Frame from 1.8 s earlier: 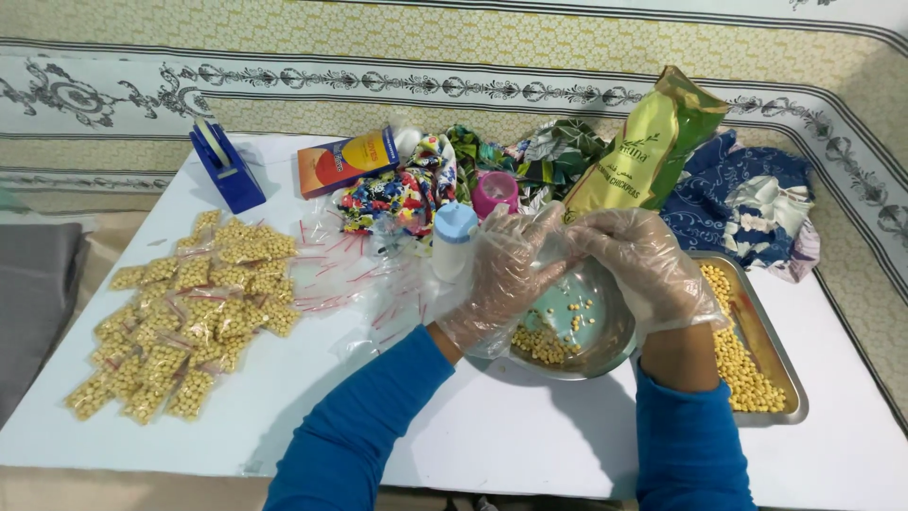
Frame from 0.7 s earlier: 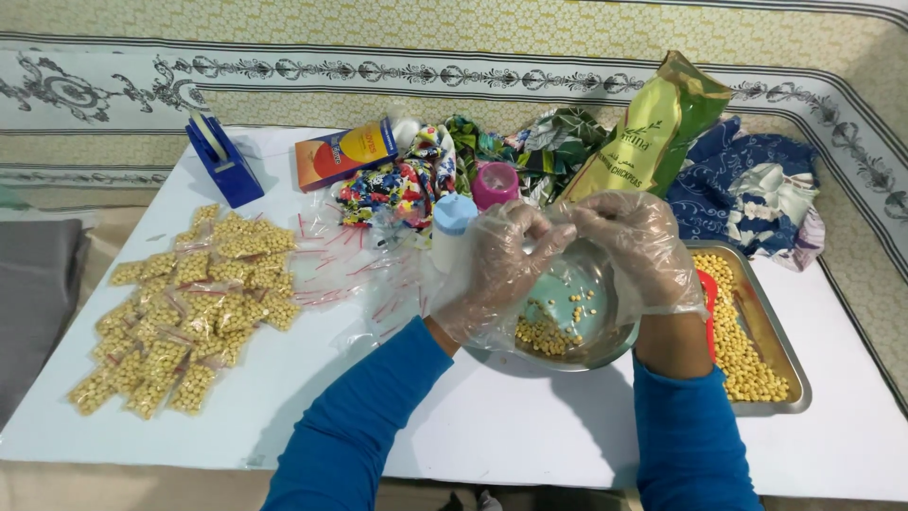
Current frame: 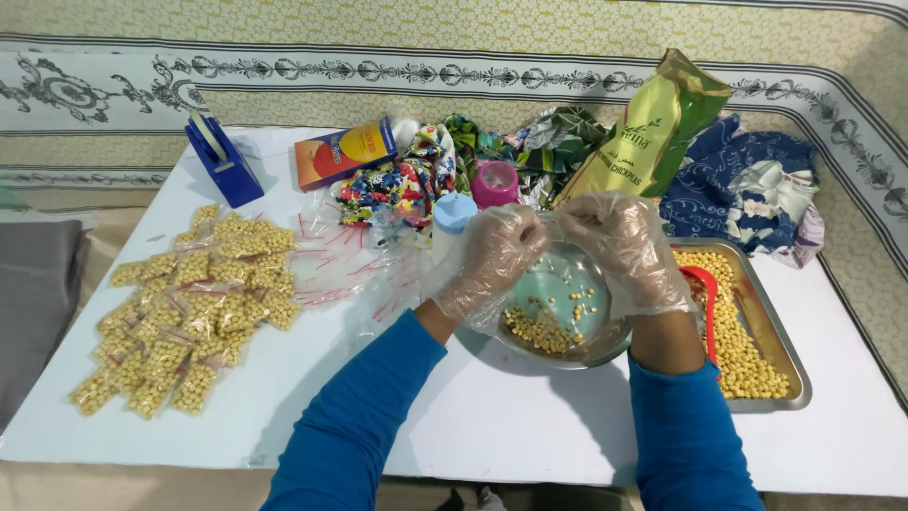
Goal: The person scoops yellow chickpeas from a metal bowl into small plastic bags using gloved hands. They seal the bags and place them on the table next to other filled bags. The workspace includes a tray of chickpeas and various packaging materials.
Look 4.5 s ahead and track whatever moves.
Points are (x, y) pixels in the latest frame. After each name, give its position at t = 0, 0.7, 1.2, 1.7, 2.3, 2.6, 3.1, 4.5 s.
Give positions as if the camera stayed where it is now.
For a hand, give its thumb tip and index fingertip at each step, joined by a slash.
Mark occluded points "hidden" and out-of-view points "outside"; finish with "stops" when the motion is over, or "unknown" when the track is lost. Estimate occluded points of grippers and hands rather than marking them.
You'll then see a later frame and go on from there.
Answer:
small clear plastic zip bag: (549, 227) (549, 227) (553, 233) (550, 240) (534, 231) (532, 232) (537, 237) (549, 249)
left hand: (547, 230)/(534, 234) (549, 233)/(545, 238) (557, 249)/(546, 225) (556, 268)/(558, 229) (555, 238)/(541, 204) (553, 235)/(540, 203) (562, 246)/(553, 211) (568, 263)/(566, 237)
right hand: (552, 220)/(558, 221) (547, 230)/(562, 226) (565, 233)/(562, 224) (558, 244)/(558, 254) (546, 254)/(546, 240) (531, 296)/(521, 289) (568, 312)/(559, 304) (570, 251)/(564, 240)

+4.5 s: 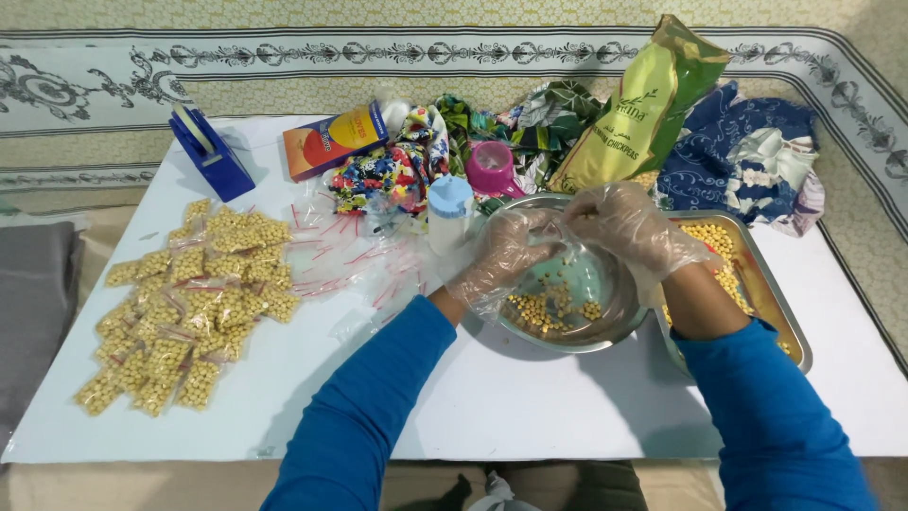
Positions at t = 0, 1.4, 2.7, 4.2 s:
small clear plastic zip bag: (543, 231) (532, 231) (517, 211) (537, 225)
left hand: (564, 245)/(561, 218) (558, 237)/(548, 206) (546, 207)/(533, 175) (553, 237)/(555, 201)
right hand: (565, 233)/(559, 221) (546, 207)/(535, 193) (575, 315)/(559, 285) (582, 250)/(569, 240)

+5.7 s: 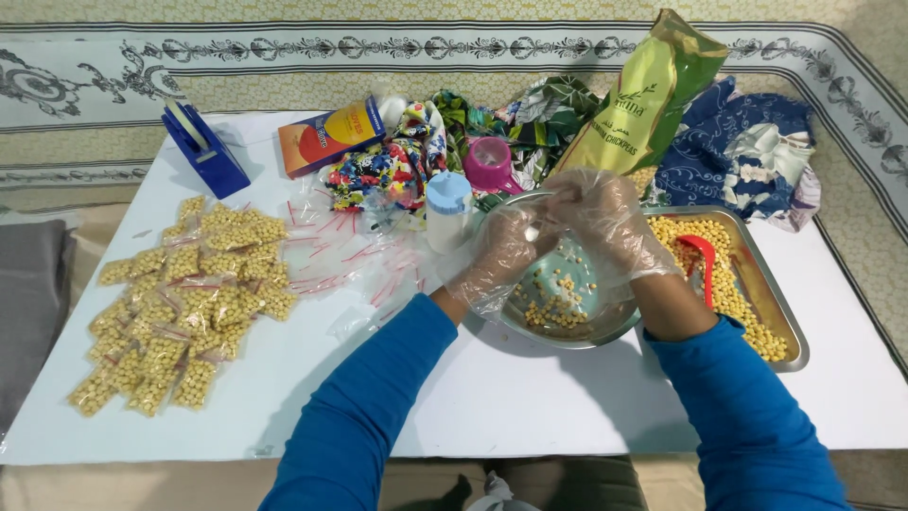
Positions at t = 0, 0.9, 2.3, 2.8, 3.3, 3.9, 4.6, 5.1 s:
left hand: (574, 235)/(563, 217) (566, 235)/(562, 202) (557, 215)/(544, 188) (560, 216)/(547, 189) (558, 217)/(559, 199) (564, 234)/(558, 224) stops
right hand: (555, 210)/(541, 183) (529, 219)/(529, 194) (575, 323)/(543, 275) (511, 325)/(518, 291) (534, 307)/(528, 297) (559, 228)/(560, 209) (558, 218)/(554, 202) (565, 217)/(550, 195)

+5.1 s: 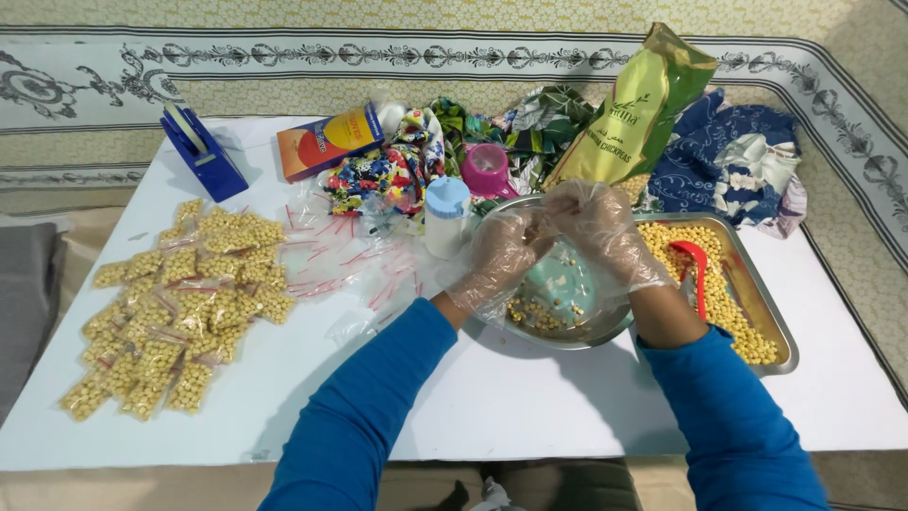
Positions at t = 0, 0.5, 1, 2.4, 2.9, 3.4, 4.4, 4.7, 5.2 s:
left hand: (558, 236)/(543, 228) (554, 227)/(551, 221) (556, 233)/(554, 219) (549, 217)/(537, 201) (549, 221)/(536, 204) (551, 224)/(541, 200) (551, 243)/(550, 220) (554, 238)/(554, 220) (556, 243)/(548, 229)
right hand: (554, 224)/(540, 202) (527, 225)/(533, 211) (540, 212)/(541, 205) (567, 326)/(552, 292) (578, 285)/(569, 263) (541, 334)/(530, 299) (554, 232)/(551, 219) (542, 226)/(537, 212) (551, 218)/(537, 203)

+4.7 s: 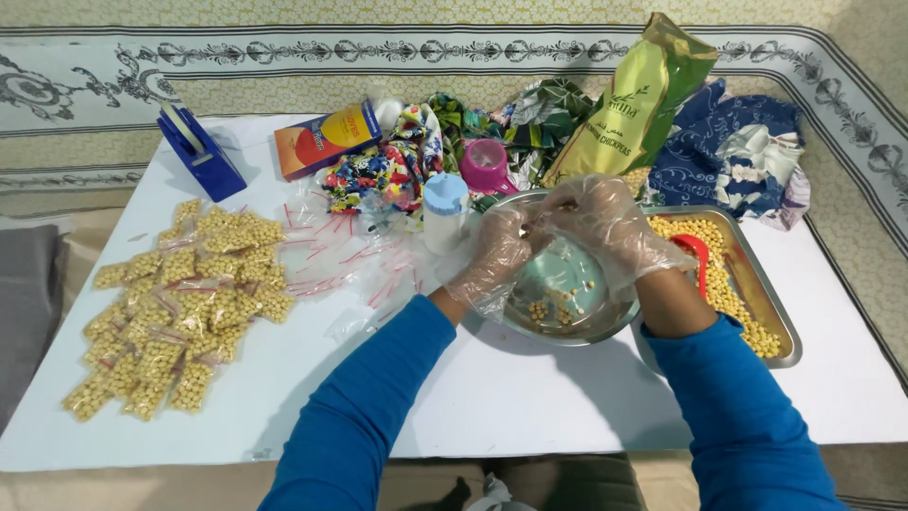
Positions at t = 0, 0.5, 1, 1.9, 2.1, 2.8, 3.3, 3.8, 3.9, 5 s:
small clear plastic zip bag: (531, 227) (529, 227) (529, 225) (520, 208) (519, 210) (524, 215) (526, 214) (524, 213) (524, 213) (535, 229)
left hand: (556, 234)/(556, 216) (557, 239)/(550, 225) (557, 229)/(549, 219) (538, 213)/(532, 192) (542, 214)/(535, 190) (542, 217)/(536, 193) (543, 219)/(539, 195) (548, 217)/(533, 181) (551, 217)/(534, 180) (559, 236)/(555, 216)
right hand: (543, 222)/(538, 208) (552, 214)/(538, 199) (545, 211)/(543, 190) (522, 249)/(517, 240) (510, 308)/(509, 297) (589, 326)/(572, 281) (559, 275)/(554, 256) (553, 314)/(540, 287) (550, 309)/(541, 290) (552, 230)/(549, 215)

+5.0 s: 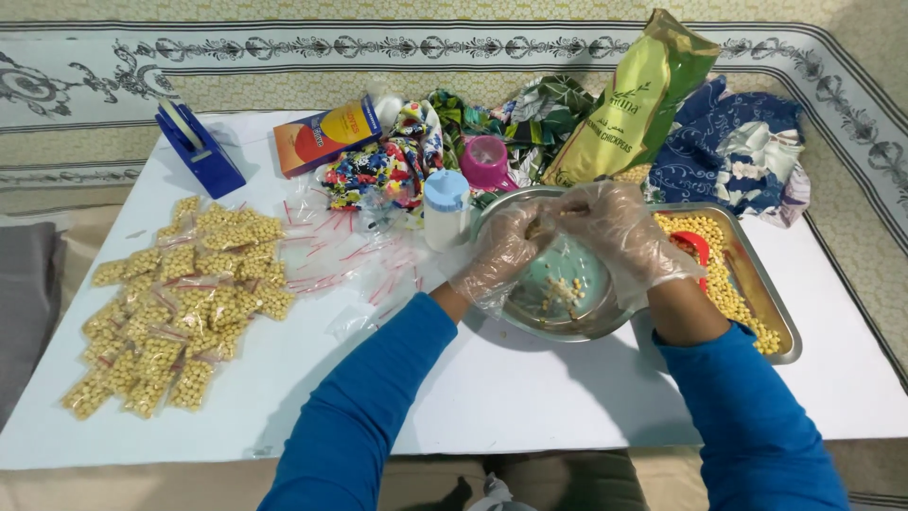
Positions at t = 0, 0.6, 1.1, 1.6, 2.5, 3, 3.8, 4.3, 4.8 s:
left hand: (559, 233)/(554, 213) (563, 239)/(551, 219) (563, 235)/(553, 216) (552, 227)/(550, 198) (556, 225)/(553, 199) (553, 225)/(558, 199) (568, 230)/(548, 214) (561, 212)/(548, 193) (561, 217)/(549, 196)
right hand: (552, 227)/(549, 211) (560, 212)/(545, 192) (560, 204)/(559, 181) (578, 323)/(566, 273) (530, 300)/(527, 286) (568, 260)/(562, 250) (557, 201)/(545, 182) (563, 267)/(541, 266) (517, 290)/(524, 280)

